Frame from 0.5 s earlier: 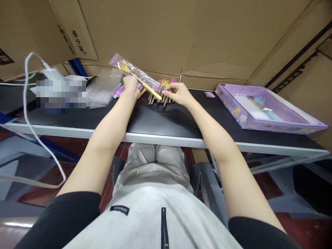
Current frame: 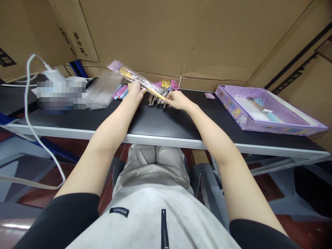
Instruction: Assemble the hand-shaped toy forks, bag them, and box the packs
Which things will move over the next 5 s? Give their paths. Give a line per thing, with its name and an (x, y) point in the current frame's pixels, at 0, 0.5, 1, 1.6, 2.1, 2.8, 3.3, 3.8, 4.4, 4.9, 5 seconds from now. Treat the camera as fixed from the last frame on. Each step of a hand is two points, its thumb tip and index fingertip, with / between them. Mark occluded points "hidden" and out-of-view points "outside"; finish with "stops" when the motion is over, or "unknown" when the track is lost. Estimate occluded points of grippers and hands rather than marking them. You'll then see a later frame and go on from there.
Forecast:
yellow hand-shaped fork in clear bag: (140, 80) (144, 82) (153, 84) (154, 83) (211, 64) (268, 106) (266, 106) stops
left hand: (141, 82)/(137, 77) (145, 83)/(143, 79) (153, 85)/(153, 81) (156, 85)/(155, 83) (158, 86)/(154, 85) (158, 89)/(155, 87) (155, 88)/(153, 84) (150, 87)/(151, 83) (145, 79)/(148, 79) (144, 91)/(139, 90) (145, 91)/(140, 90)
right hand: (161, 101)/(165, 103) (164, 99)/(168, 100) (160, 96)/(160, 88) (164, 99)/(161, 87) (224, 77)/(225, 69) (266, 90)/(270, 103) (265, 94)/(268, 107) (211, 83)/(218, 81) (171, 92)/(173, 95) stops

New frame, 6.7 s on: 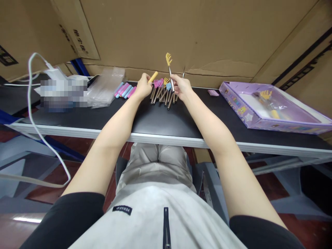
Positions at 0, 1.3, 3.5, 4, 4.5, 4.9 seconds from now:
yellow hand-shaped fork with telescopic metal rod: (170, 71) (172, 98) hidden (181, 80) stops
yellow handle sleeve: (153, 78) (160, 88) (161, 88) (164, 88) stops
left hand: (153, 82)/(153, 78) (159, 89)/(159, 92) (161, 90)/(160, 91) stops
right hand: (165, 73)/(173, 79) (179, 96)/(175, 96) unknown

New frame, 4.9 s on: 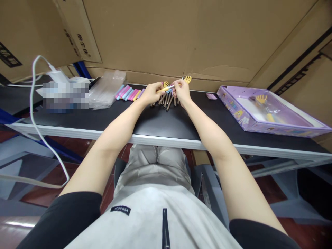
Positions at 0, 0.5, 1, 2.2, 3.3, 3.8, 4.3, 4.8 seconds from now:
yellow hand-shaped fork with telescopic metal rod: (178, 84) (177, 85) (176, 84) (173, 85) (182, 80) (187, 81) (189, 84) (186, 82)
yellow handle sleeve: (163, 90) (163, 90) (162, 89) (160, 91) (157, 88) (151, 88) (147, 86) (147, 85)
left hand: (163, 93)/(162, 93) (162, 93)/(162, 93) (163, 92)/(162, 92) (162, 91)/(160, 94) (157, 89)/(156, 92) (153, 88)/(151, 89) (147, 87)/(147, 89) (147, 86)/(147, 87)
right hand: (168, 75)/(172, 83) (166, 76)/(173, 85) (162, 77)/(168, 82) (171, 83)/(174, 86) (185, 70)/(191, 79) (202, 76)/(205, 80) (211, 79)/(214, 85) (203, 72)/(206, 82)

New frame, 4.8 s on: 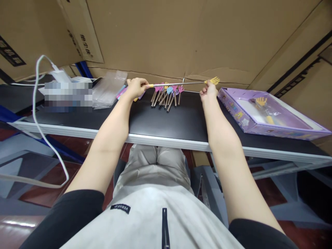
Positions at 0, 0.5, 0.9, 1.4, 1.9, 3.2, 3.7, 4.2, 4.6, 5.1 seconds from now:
yellow hand-shaped fork with telescopic metal rod: (187, 84) (176, 85) (177, 82) (188, 81) (178, 83) (181, 83) (175, 85) (176, 84) (168, 85) (180, 87)
yellow handle sleeve: (148, 86) (160, 89) (160, 87) (144, 82) (154, 87) (140, 84) (160, 91) (161, 97) (162, 102) (178, 98)
left hand: (148, 86)/(148, 88) (159, 89)/(159, 91) (160, 87)/(159, 89) (144, 81)/(143, 84) (152, 86)/(153, 87) (142, 84)/(141, 86) (162, 90)/(159, 93) unknown
right hand: (203, 74)/(206, 84) (178, 72)/(179, 86) (178, 69)/(180, 83) (216, 77)/(215, 82) (187, 70)/(187, 82) (207, 81)/(207, 85) (172, 78)/(177, 86) (175, 82)/(175, 86) (166, 89)/(165, 88) (179, 89)/(177, 89)

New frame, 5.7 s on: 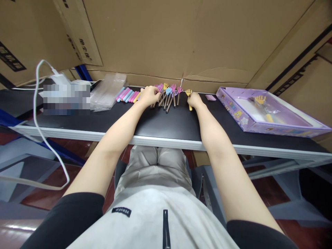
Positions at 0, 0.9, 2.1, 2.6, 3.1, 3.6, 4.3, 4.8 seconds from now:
clear plastic bag with purple header: hidden hidden hidden (114, 88) (113, 87) (116, 85) (155, 78) (160, 91)
left hand: (159, 94)/(159, 95) (149, 100)/(152, 98) (150, 93)/(154, 92) (123, 68)/(122, 66) (128, 95)/(109, 86) (132, 75)/(126, 77) (148, 72)/(148, 62) (161, 83)/(158, 71)
right hand: (189, 99)/(188, 98) (191, 101)/(189, 101) (191, 100)/(190, 97) (189, 102)/(192, 99) (190, 101)/(190, 99) (191, 102)/(190, 100) (166, 80)/(166, 86) (163, 102)/(167, 98)

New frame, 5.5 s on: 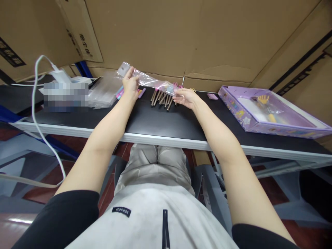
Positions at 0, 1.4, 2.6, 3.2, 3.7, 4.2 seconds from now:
yellow hand-shaped fork with telescopic metal rod: (192, 91) (190, 97) (176, 96) (168, 96) (157, 94) (154, 94)
yellow handle sleeve: hidden (191, 105) (193, 93) (185, 94) (173, 94) (170, 95)
clear plastic bag with purple header: (148, 80) (148, 93) (144, 92) (145, 92) (147, 93) (148, 93)
left hand: (137, 72)/(131, 63) (155, 95)/(160, 94) (149, 94)/(155, 93) (150, 95)/(154, 94) stops
right hand: (174, 93)/(177, 91) (183, 94)/(183, 94) (189, 95)/(192, 94) (184, 98)/(185, 96) (169, 98)/(171, 94) (171, 97)/(175, 97)

